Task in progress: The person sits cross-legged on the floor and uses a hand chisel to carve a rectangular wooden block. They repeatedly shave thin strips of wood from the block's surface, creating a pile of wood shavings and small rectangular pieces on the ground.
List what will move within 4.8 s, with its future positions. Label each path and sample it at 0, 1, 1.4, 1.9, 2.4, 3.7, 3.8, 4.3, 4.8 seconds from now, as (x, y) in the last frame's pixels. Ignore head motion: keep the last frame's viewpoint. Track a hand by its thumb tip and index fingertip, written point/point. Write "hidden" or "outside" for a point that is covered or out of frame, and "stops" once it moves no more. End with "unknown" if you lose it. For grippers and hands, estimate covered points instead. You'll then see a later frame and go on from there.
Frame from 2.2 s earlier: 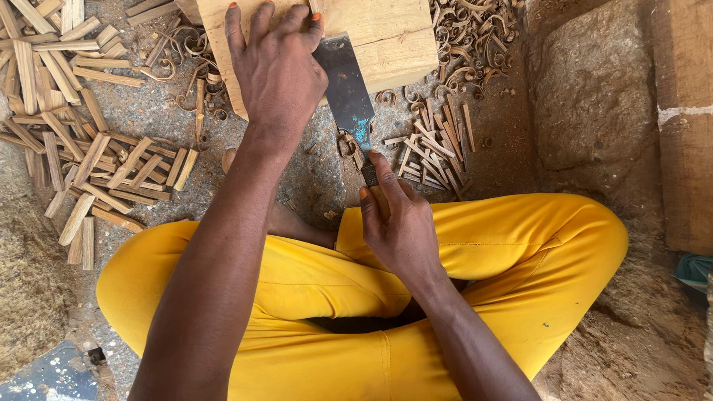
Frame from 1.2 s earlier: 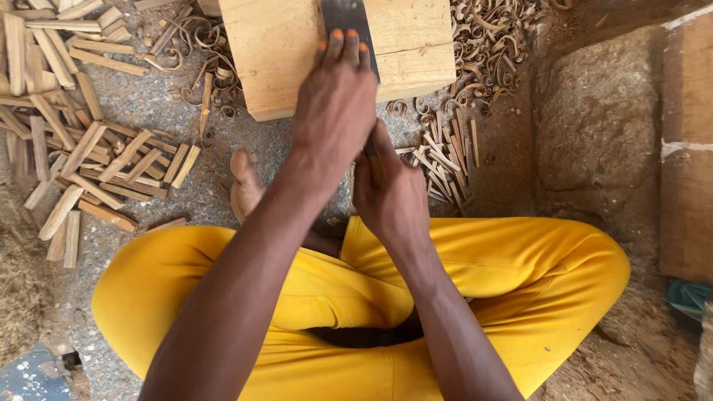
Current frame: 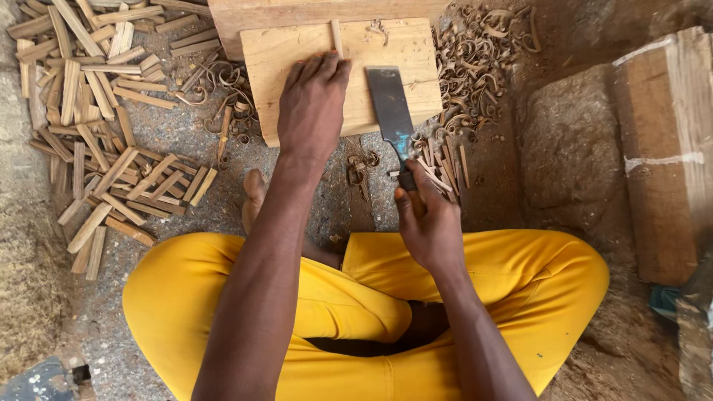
wide flat chisel with blue neck: (398, 136) (398, 135) (387, 145) (376, 148) (372, 149) (368, 150) (362, 148) (351, 94) (404, 110)
thin pale wooden stick: (336, 38) (336, 36) (337, 42) (338, 47) (339, 48) (340, 55) (340, 55) (336, 48) (332, 41)
left hand: (330, 87)/(343, 64) (334, 85)/(340, 68) (313, 92)/(340, 68) (330, 95)/(339, 63) (331, 94)/(341, 63) (329, 93)/(345, 70) (348, 127)/(352, 109) (349, 94)/(346, 93) (330, 76)/(344, 62)
right hand: (399, 191)/(410, 161) (399, 195)/(409, 156) (395, 206)/(399, 171) (382, 207)/(388, 172) (376, 211)/(383, 177) (372, 210)/(376, 175) (373, 210)/(379, 175) (353, 145)/(362, 114) (397, 169)/(406, 142)

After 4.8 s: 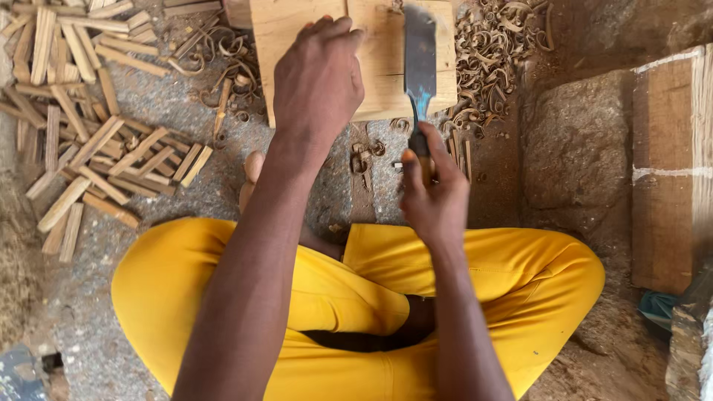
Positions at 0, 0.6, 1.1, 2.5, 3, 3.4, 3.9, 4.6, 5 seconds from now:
wide flat chisel with blue neck: (420, 94) (403, 122) (402, 128) (387, 134) (386, 134) (388, 133) (382, 132) (370, 64) (410, 72)
thin pale wooden stick: (346, 10) (346, 13) (352, 14) (354, 21) (354, 22) (355, 25) (358, 35) (359, 20) (360, 10)
left hand: (341, 49)/(358, 35) (348, 64)/(351, 39) (353, 61)/(355, 43) (338, 65)/(354, 42) (341, 62)/(355, 41) (337, 62)/(355, 40) (381, 117)/(383, 92) (371, 61)/(372, 40) (349, 58)/(366, 33)
right hand: (408, 156)/(418, 128) (400, 184)/(410, 155) (397, 194)/(409, 156) (391, 197)/(396, 167) (390, 197)/(396, 166) (392, 192)/(396, 163) (395, 194)/(405, 167) (371, 120)/(370, 111) (404, 135)/(403, 110)

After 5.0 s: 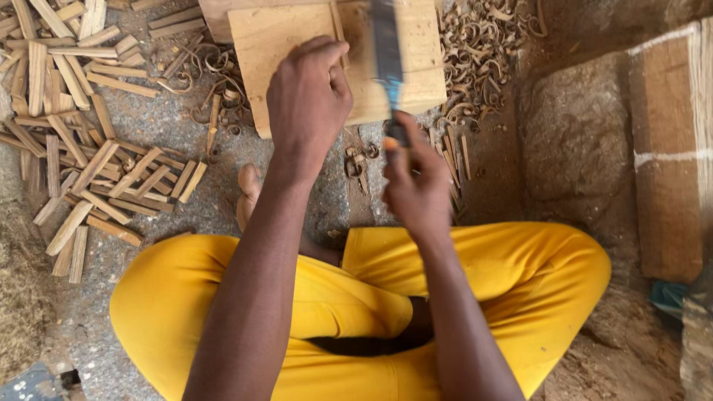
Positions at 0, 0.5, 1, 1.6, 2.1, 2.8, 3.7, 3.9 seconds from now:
wide flat chisel with blue neck: (391, 80) (396, 132) (386, 137) (376, 139) (373, 141) (355, 72) (388, 139) (382, 141)
thin pale wooden stick: (336, 22) (330, 23) (332, 28) (331, 32) (334, 37) hidden (327, 26) (330, 29)
left hand: (331, 70)/(345, 44) (330, 68)/(337, 49) (333, 69)/(339, 48) (320, 73)/(335, 54) (327, 82)/(346, 62) (335, 75)/(339, 46) (325, 68)/(332, 53) (313, 68)/(332, 55)
right hand: (390, 144)/(388, 118) (398, 195)/(407, 161) (391, 201)/(399, 165) (384, 200)/(391, 168) (380, 203)/(382, 170) (360, 139)/(364, 107) (393, 201)/(400, 169) (390, 204)/(397, 172)

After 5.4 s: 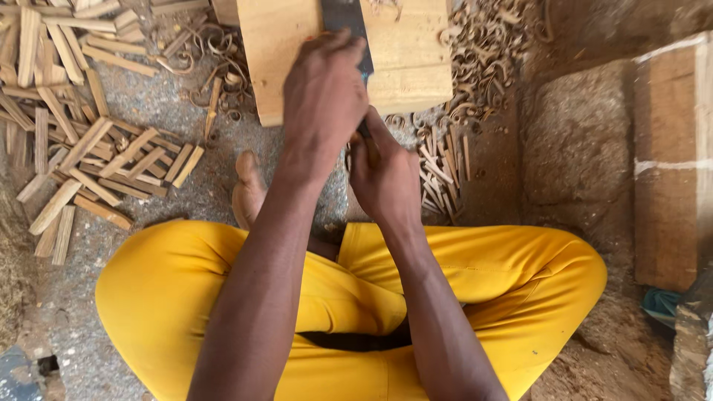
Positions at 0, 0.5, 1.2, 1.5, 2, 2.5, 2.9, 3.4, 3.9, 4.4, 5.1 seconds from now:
wide flat chisel with blue neck: (358, 69) (407, 137) (402, 128) (401, 127) (406, 127) (396, 134) (398, 134) stops
thin pale wooden stick: hidden (353, 19) (409, 67) (467, 132) hidden hidden hidden hidden hidden hidden hidden
short brown wooden stick: hidden hidden hidden hidden hidden hidden hidden hidden (107, 68) (166, 66) (370, 55)
left hand: (344, 73)/(354, 42) (351, 26)/(362, 15) (406, 48)/(396, 22) (469, 123)/(467, 97) (446, 81)/(442, 77) (370, 98)/(362, 59) (82, 115)/(64, 102) (66, 127)/(39, 111) (127, 101)/(93, 38) (172, 82)/(157, 28) (356, 32)/(342, 11)
right hand: (361, 137)/(368, 102) (404, 196)/(414, 172) (387, 199)/(404, 156) (388, 203)/(394, 184) (388, 200)/(407, 156) (385, 199)/(402, 160) (383, 198)/(400, 160) (384, 201)/(399, 158) (384, 200)/(400, 155) stops

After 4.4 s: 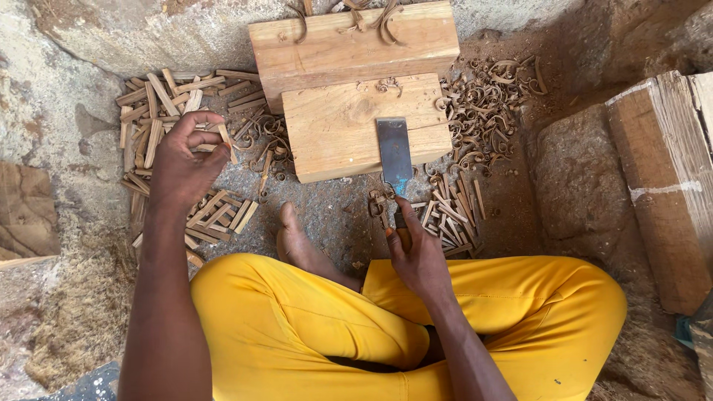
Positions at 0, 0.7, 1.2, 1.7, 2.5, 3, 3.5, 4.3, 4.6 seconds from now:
short brown wooden stick: (226, 141) (361, 121) (364, 121) (350, 107) (341, 92) (351, 91) (347, 93) (334, 120) (338, 119)
left hand: (229, 151)/(223, 119) (349, 107)/(340, 95) (348, 121)/(358, 106) (353, 117)/(351, 111) (341, 109)/(331, 109) (361, 125)/(349, 104) (324, 120)/(352, 97) (336, 111)/(333, 98) (334, 110)/(338, 95)

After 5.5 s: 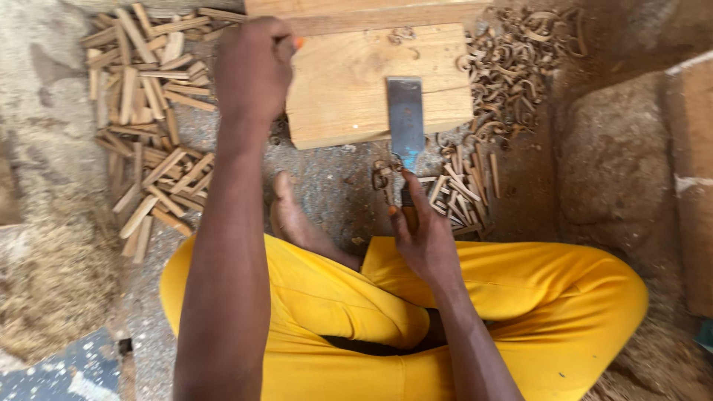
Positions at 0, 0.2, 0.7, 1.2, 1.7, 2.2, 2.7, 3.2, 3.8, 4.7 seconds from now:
wide flat chisel with blue neck: (408, 149) (407, 151) (408, 151) (410, 149) (410, 149) (416, 144) (414, 144) (416, 143) (405, 144) (386, 157)
rough tan wooden stick: hidden hidden hidden hidden (212, 97) (347, 36) (338, 43) (346, 49) (354, 50) (359, 48)
left hand: (293, 42)/(294, 45) (194, 65)/(182, 58) (157, 130)/(157, 131) (176, 152)/(155, 147) (204, 86)/(203, 55) (358, 43)/(352, 29) (347, 53)/(330, 54) (358, 89)/(345, 79) (354, 89)/(354, 77) (341, 101)/(360, 71)
right hand: (394, 212)/(408, 168) (393, 215)/(408, 173) (395, 215)/(409, 173) (395, 212)/(409, 171) (396, 213)/(411, 172) (400, 208)/(417, 164) (398, 204)/(413, 163) (401, 208)/(417, 166) (405, 213)/(416, 168) (390, 222)/(397, 189)

